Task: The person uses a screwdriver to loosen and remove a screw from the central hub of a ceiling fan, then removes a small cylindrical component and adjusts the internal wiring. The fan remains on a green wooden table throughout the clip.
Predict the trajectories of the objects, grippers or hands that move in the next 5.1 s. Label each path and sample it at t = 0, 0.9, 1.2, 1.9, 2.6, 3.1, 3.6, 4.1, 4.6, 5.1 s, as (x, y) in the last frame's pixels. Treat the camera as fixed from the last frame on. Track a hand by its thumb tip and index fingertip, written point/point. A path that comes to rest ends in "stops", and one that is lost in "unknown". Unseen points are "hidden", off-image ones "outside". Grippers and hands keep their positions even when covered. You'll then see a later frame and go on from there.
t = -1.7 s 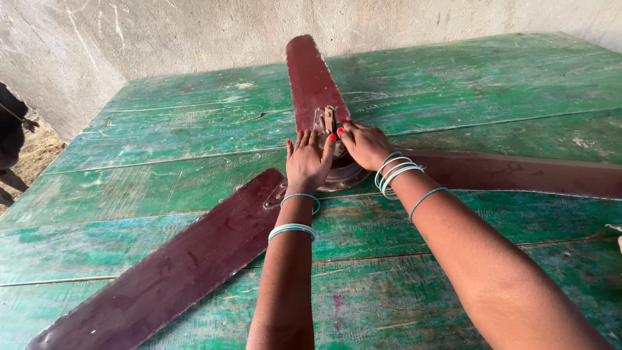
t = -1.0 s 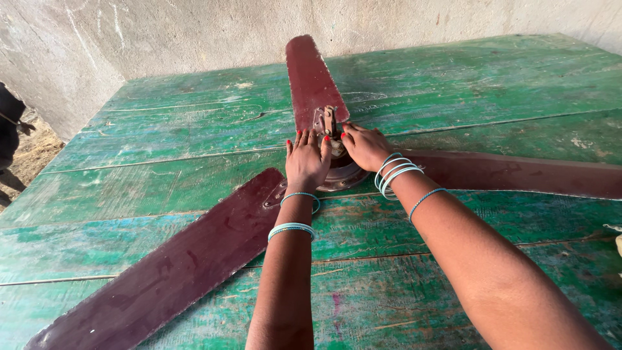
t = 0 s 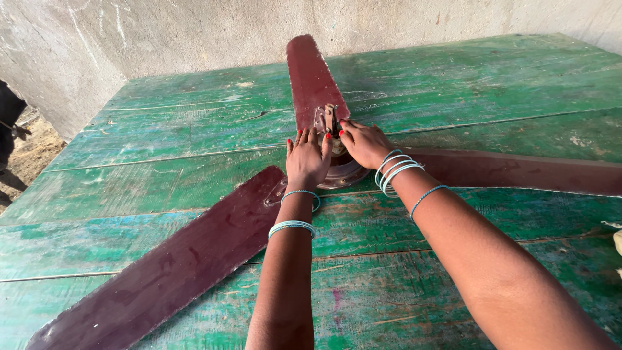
left hand: (327, 135)/(311, 127) (317, 138)/(308, 130) (316, 140)/(307, 131) (306, 146)/(300, 148) (310, 144)/(304, 151) (313, 145)/(307, 143) (313, 146)/(307, 145) (312, 152)/(305, 155) (313, 155)/(304, 160) (315, 151)/(307, 156)
right hand: (343, 134)/(344, 120) (353, 135)/(351, 124) (354, 135)/(351, 122) (364, 138)/(361, 126) (359, 135)/(357, 129) (349, 136)/(352, 137) (350, 138)/(351, 136) (348, 144)/(352, 138) (350, 145)/(351, 140) (352, 148)/(353, 137)

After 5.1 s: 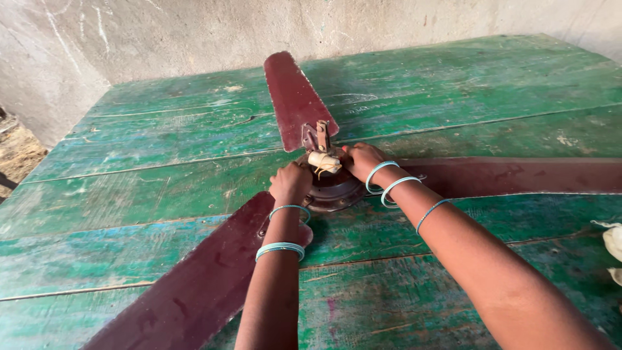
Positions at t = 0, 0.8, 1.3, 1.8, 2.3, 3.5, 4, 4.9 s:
yellow screwdriver with green handle: hidden hidden outside (606, 227) hidden (379, 202) (335, 131) (313, 96)
small wooden-handled hammer: hidden outside outside outside (469, 156) (409, 157) stops
white cloth rag: (612, 243) (612, 243) (612, 243) outside (480, 216) (430, 226) stops
left hand: (304, 164)/(297, 168) (442, 101)/(440, 71) outside (620, 274)/(616, 267) (455, 210)/(445, 212) (346, 208)/(347, 192) (278, 162)/(290, 148) (329, 126)/(317, 117)
right hand: (342, 159)/(344, 148) (416, 107)/(423, 107) (519, 123)/(516, 115) (508, 134)/(504, 125) (441, 135)/(435, 128) (437, 178)/(403, 162) (436, 173)/(401, 155) (334, 125)/(324, 76)

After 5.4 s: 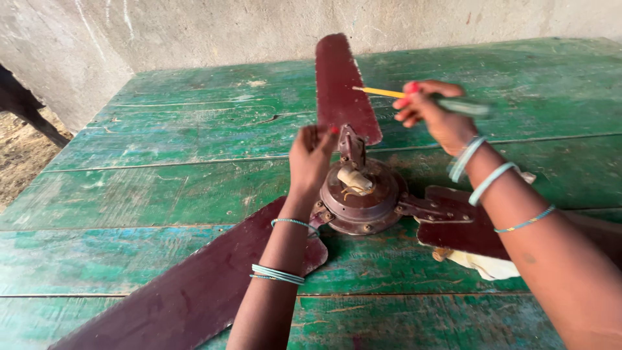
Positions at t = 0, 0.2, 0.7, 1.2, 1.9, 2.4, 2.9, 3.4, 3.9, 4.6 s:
yellow screwdriver with green handle: (418, 97) (460, 85) (519, 86) (509, 128) (460, 128) (422, 182) (431, 173) (436, 187) (461, 153) (472, 184)
left hand: (337, 130)/(328, 131) (357, 169)/(339, 150) (357, 170)/(355, 160) (355, 173)/(356, 162) (358, 177)/(354, 166) (356, 178)/(356, 168) (344, 166)/(355, 164) (355, 175)/(356, 165) (361, 175)/(353, 161) (352, 175)/(353, 164)
right hand: (409, 87)/(401, 96) (479, 65)/(449, 73) (584, 37)/(557, 79) (571, 83)/(546, 117) (441, 126)/(459, 140) (436, 192)/(414, 180) (364, 196)/(370, 171) (434, 173)/(442, 169) (453, 152)/(454, 129) (436, 188)/(427, 174)

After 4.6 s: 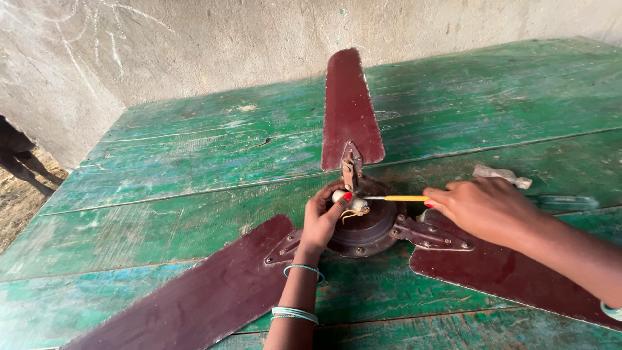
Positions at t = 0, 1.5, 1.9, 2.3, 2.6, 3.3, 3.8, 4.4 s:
yellow screwdriver with green handle: (471, 200) (455, 213) (452, 213) (454, 215) (455, 212) (470, 215) (457, 213) (466, 201)
right hand: (435, 207)/(425, 192) (432, 219)/(408, 194) (432, 220)/(405, 195) (432, 220)/(407, 195) (433, 219)/(406, 193) (440, 212)/(407, 189) (416, 210)/(406, 206) (403, 202)/(409, 195)

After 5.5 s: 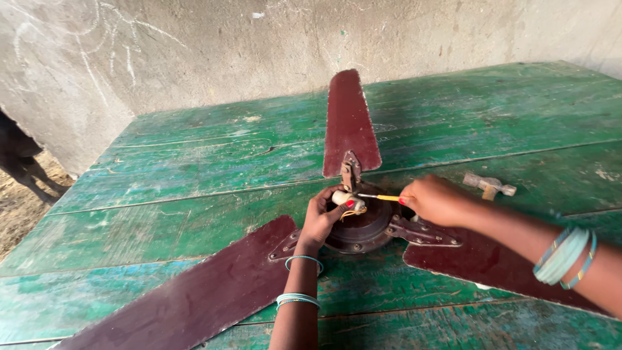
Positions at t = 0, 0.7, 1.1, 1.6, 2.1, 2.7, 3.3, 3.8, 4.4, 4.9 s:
yellow screwdriver with green handle: (452, 204) (458, 190) (449, 212) (445, 214) (437, 215) (435, 210) (433, 213) (432, 214) (440, 221) (457, 175)
left hand: (350, 204)/(347, 188) (351, 205)/(349, 190) (350, 205)/(347, 188) (352, 203)/(347, 184) (309, 201)/(300, 212) (309, 206)/(299, 220) (308, 206)/(298, 221) (309, 206)/(299, 221) (317, 207)/(304, 225) (315, 207)/(304, 223)
right hand: (397, 200)/(407, 208) (405, 203)/(407, 201) (411, 206)/(405, 207) (402, 206)/(397, 209) (402, 206)/(401, 214) (401, 203)/(401, 209) (401, 206)/(399, 211) (400, 206)/(399, 212) (395, 207)/(397, 220) (398, 190)/(400, 192)

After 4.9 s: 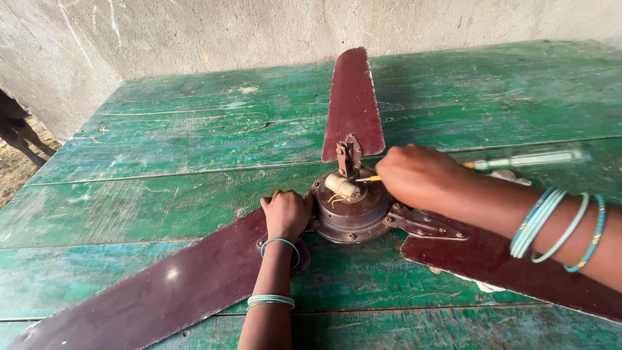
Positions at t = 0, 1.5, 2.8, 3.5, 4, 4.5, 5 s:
maroon three-blade ceiling fan: (352, 205) (358, 208) (366, 207) (369, 214) (368, 211) stops
yellow screwdriver with green handle: (466, 165) (441, 205) (472, 183) (469, 201) (455, 220) (466, 227) (451, 229)
left hand: (309, 193)/(297, 209) (315, 193)/(300, 212) (330, 180)/(321, 161) (357, 195)/(348, 173) (355, 209)/(332, 180) (363, 210)/(349, 173) (363, 206)/(348, 171)
right hand: (399, 179)/(402, 182) (403, 201)/(403, 196) (398, 185)/(397, 187) (433, 200)/(429, 191) (421, 217)/(419, 210) (418, 212)/(414, 205) (414, 216)/(410, 207)

